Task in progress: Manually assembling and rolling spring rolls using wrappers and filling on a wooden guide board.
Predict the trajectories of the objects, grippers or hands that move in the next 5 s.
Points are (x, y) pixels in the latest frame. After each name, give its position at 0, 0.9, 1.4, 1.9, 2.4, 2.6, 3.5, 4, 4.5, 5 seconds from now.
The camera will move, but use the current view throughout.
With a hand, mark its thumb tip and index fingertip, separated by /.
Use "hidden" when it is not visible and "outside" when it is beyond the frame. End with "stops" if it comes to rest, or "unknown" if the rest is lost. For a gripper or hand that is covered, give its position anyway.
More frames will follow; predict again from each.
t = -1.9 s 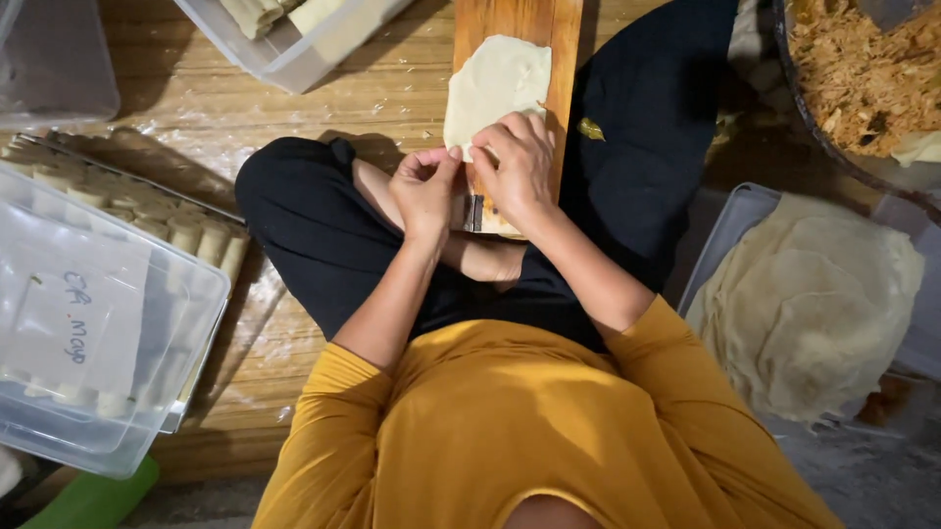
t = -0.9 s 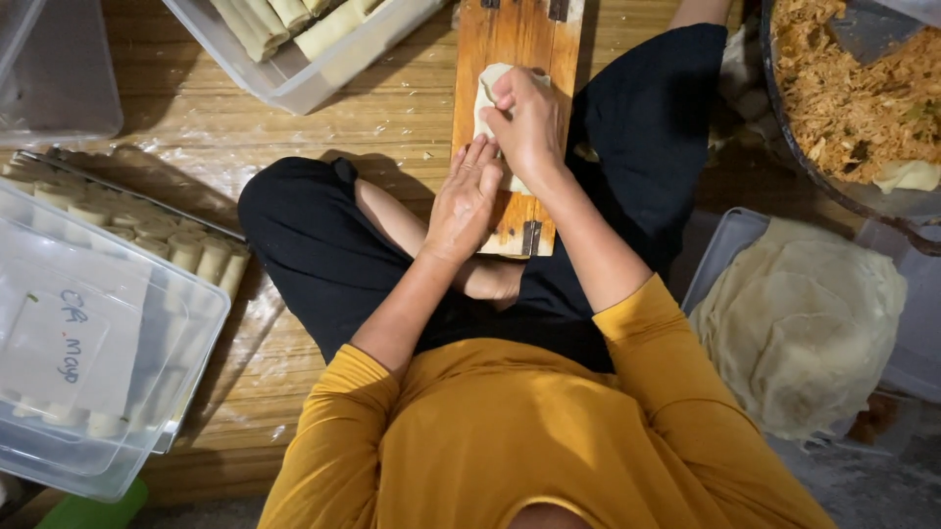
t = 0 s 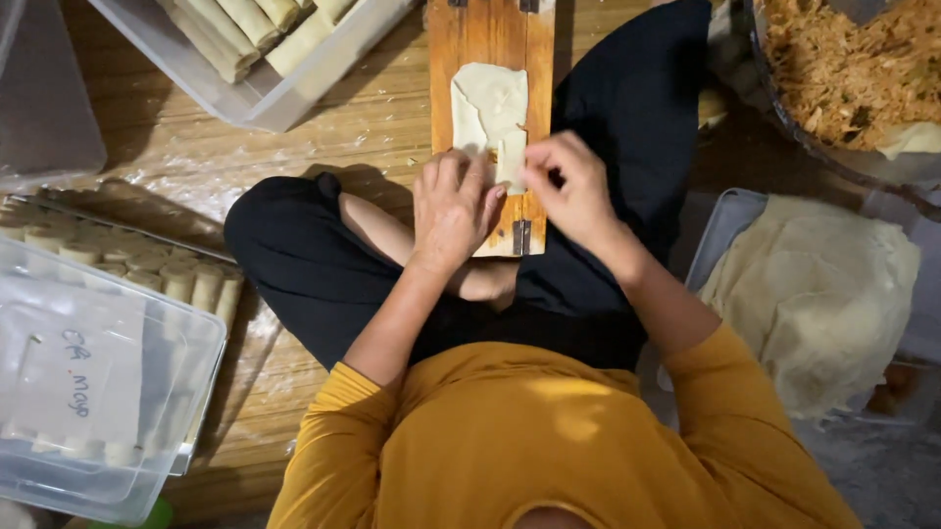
spring roll wrapper with filling: (490, 123) (504, 126) (504, 127) (506, 124) (507, 115) (508, 117) (519, 107) (507, 107) stops
left hand: (505, 189)/(487, 156) (489, 192)/(483, 178) (482, 187)/(482, 178) (489, 169)/(485, 166) (488, 156)/(520, 124) (495, 175)/(512, 136) (504, 122)/(518, 105) (494, 143)/(449, 121) (479, 139)/(468, 127) (508, 132)/(478, 76)
right hand: (521, 169)/(524, 158) (516, 198)/(524, 184) (517, 196)/(523, 184) (533, 168)/(529, 168) (537, 142)/(531, 144) (531, 173)/(526, 145) (541, 122)/(537, 109) (539, 134)/(539, 108) (539, 132)/(538, 109) (541, 126)/(536, 109)

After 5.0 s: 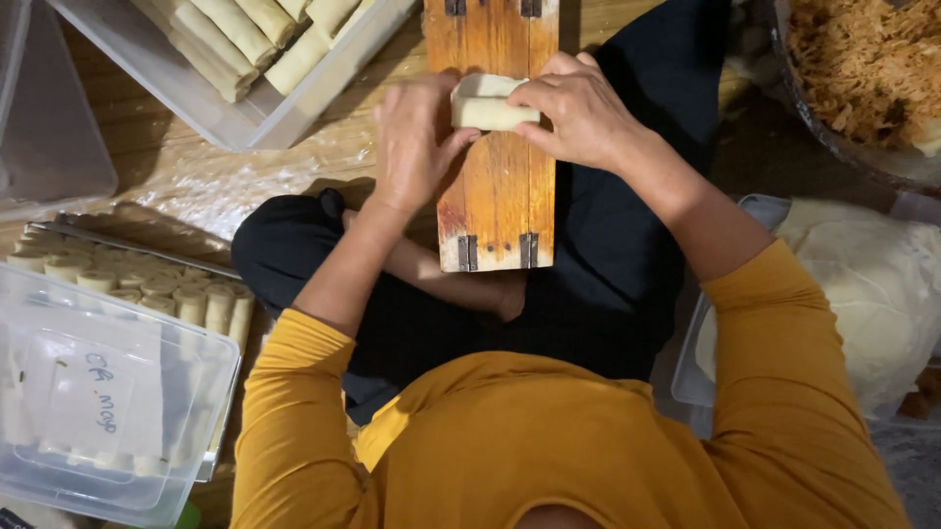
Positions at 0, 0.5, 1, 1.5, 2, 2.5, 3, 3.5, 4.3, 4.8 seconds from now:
spring roll wrapper with filling: (493, 106) (495, 104) (500, 104) (499, 99) (504, 99) (501, 102) (503, 101) (502, 99) (507, 85) (504, 81)
left hand: (490, 130)/(456, 75) (476, 129)/(459, 118) (496, 131)/(481, 83) (482, 100)/(475, 79) (484, 103)/(474, 79) (483, 104)/(477, 75) (483, 104)/(477, 78) (483, 103)/(477, 73) (478, 63)/(451, 43) (478, 99)/(482, 58)
right hand: (527, 123)/(521, 106) (528, 120)/(521, 103) (537, 103)/(518, 77) (536, 95)/(528, 93) (529, 130)/(537, 126) (533, 130)/(538, 130) (539, 116)/(546, 129) (547, 123)/(534, 113) (536, 84)/(525, 63) (532, 73)/(530, 27)

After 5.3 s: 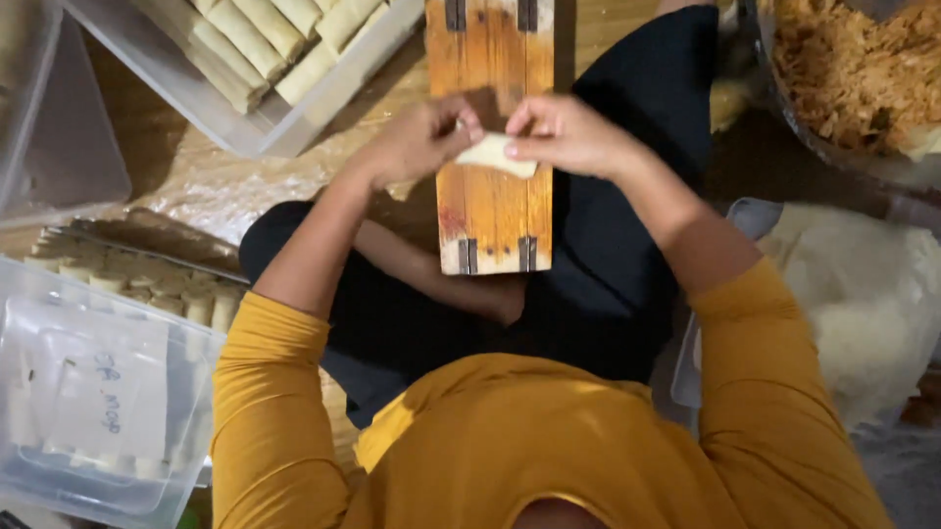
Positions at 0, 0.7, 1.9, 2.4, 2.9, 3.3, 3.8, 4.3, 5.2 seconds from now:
spring roll wrapper with filling: (496, 153) (478, 189) (492, 311) (487, 324) (495, 340) (493, 342) (495, 346) (481, 330) (495, 304)
left hand: (476, 133)/(472, 139) (466, 206)/(470, 155) (501, 390)/(457, 368) (499, 372)/(481, 364) (474, 370)/(465, 370) (479, 382)/(470, 384) (484, 386)/(468, 390) (476, 360)/(445, 330) (440, 376)/(437, 369)
right hand: (517, 153)/(513, 138) (470, 218)/(473, 165) (519, 267)/(493, 258) (505, 286)/(495, 288) (511, 326)/(499, 316) (509, 325)/(498, 309) (512, 330)/(501, 314) (495, 331)/(484, 300) (518, 299)/(488, 280)

